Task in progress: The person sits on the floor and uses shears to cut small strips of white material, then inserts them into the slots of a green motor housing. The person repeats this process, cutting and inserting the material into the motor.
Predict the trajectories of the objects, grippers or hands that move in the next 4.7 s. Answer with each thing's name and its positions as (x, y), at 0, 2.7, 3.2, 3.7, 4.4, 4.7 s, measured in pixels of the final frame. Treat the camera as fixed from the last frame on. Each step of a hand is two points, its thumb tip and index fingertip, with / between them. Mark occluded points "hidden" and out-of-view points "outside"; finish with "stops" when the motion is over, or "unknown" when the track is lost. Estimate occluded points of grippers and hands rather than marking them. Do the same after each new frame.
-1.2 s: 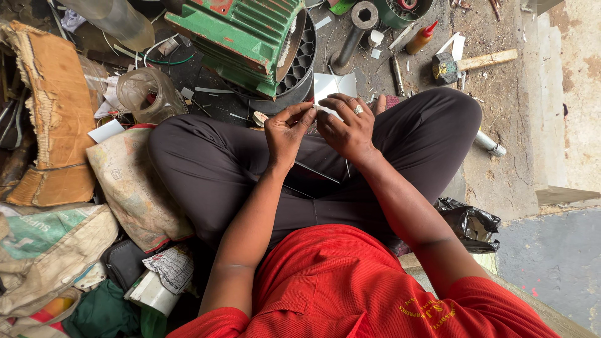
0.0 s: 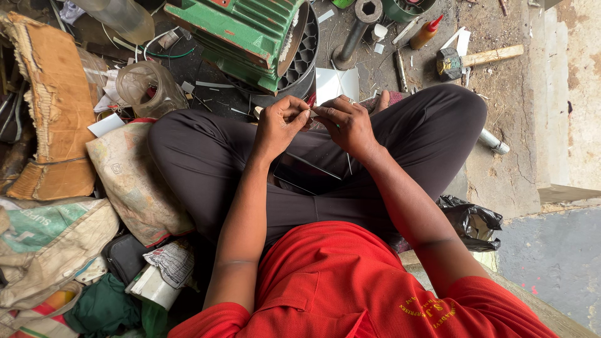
green motor housing: (244, 36) hidden hidden (240, 33) (230, 41) (230, 41)
narrow white strip: (314, 113) hidden hidden (330, 42) (338, 89) (312, 79)
right hand: (316, 119)/(315, 109) (297, 36)/(293, 27) (297, 35)/(294, 28) (335, 60)/(343, 43) (340, 126)/(351, 106) (491, 114)/(493, 113)

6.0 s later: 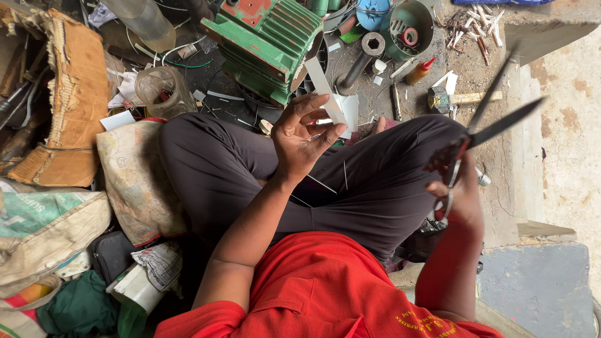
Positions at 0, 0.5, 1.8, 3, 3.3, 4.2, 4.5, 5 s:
large metal shears: (467, 143) (363, 145) (362, 153) (360, 159) (366, 135) (371, 129) stops
narrow white strip: (324, 91) (318, 95) (300, 124) (306, 135) (318, 107) (322, 98) (322, 101) (325, 104)
left hand: (340, 128)/(328, 99) (339, 131)/(323, 104) (333, 148)/(310, 99) (338, 160)/(322, 106) (348, 139)/(335, 86) (341, 116)/(318, 76) (341, 120)/(318, 80) (342, 124)/(319, 81)
right hand: (429, 189)/(448, 141) (345, 194)/(369, 146) (354, 197)/(377, 146) (353, 206)/(372, 150) (357, 183)/(378, 128) (361, 177)/(386, 124) (362, 176)/(384, 124) (361, 174)/(382, 119)

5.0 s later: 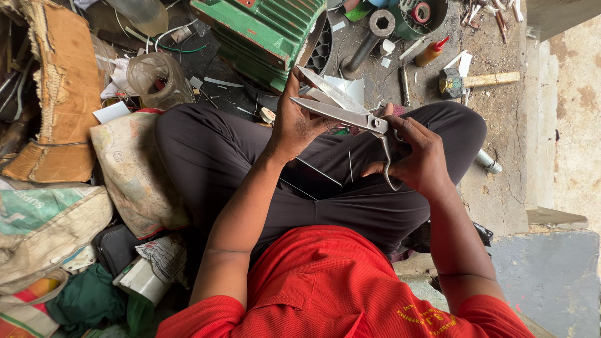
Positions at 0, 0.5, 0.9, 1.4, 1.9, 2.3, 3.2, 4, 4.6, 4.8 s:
large metal shears: (372, 123) (370, 124) (371, 125) (370, 124) (369, 124) (369, 125) (370, 124) (507, 126) hidden hidden
narrow white strip: (325, 99) (337, 112) (344, 118) (354, 129) (359, 132) (362, 138) (363, 146) (343, 106) (340, 90) (349, 93)
left hand: (343, 119)/(318, 74) (346, 124)/(317, 68) (334, 115)/(309, 82) (339, 120)/(310, 85) (344, 122)/(316, 80) (346, 125)/(323, 94) (339, 122)/(313, 99) (316, 87)/(291, 87) (328, 101)/(305, 95) (338, 114)/(321, 99)
right hand: (363, 170)/(385, 113) (364, 173)/(384, 115) (363, 174)/(385, 117) (362, 172)/(383, 115) (363, 172)/(384, 112) (362, 174)/(383, 115) (360, 169)/(383, 114) (480, 143)/(497, 141) (435, 164)/(439, 154) (495, 142)/(496, 136)

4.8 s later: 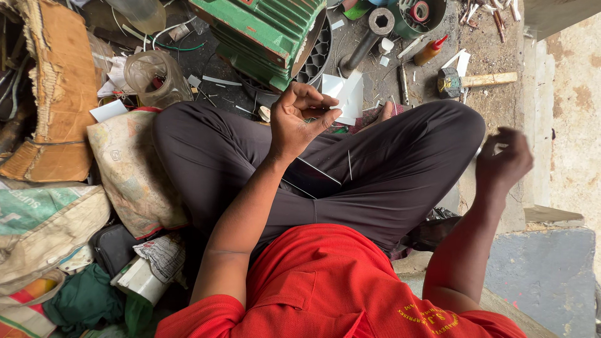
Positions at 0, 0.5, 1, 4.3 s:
narrow white strip: (347, 91) (340, 108) (332, 107) (315, 33)
left hand: (336, 113)/(319, 97) (337, 125)/(333, 95) (328, 106)/(326, 101) unknown
right hand: (492, 140)/(493, 134) (337, 129)/(339, 108) (332, 117)/(334, 99) (318, 43)/(318, 40)

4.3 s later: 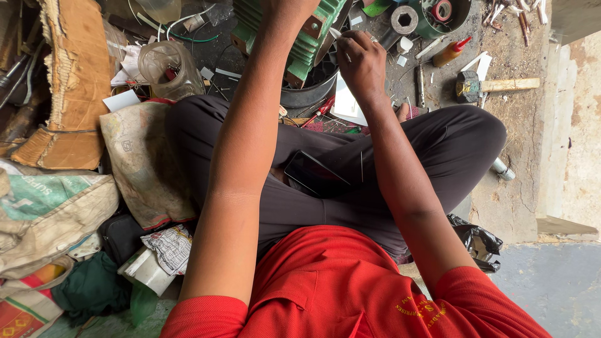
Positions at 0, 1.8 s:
narrow white strip: (335, 34) (330, 48)

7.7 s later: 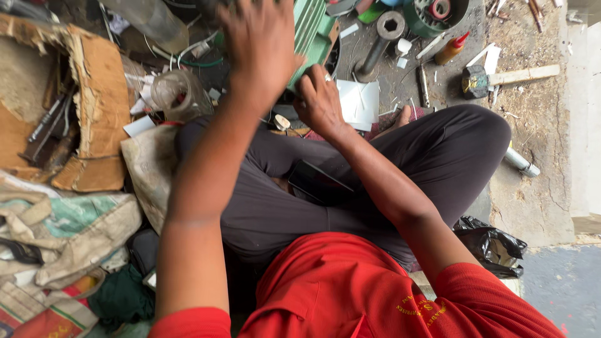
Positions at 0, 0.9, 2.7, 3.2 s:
white insulation sheet: (357, 103) (357, 103) (333, 99) (330, 95)
right hand: (301, 100)/(303, 86) (280, 127)/(277, 114) (349, 136)/(354, 117) (347, 110)/(346, 98)

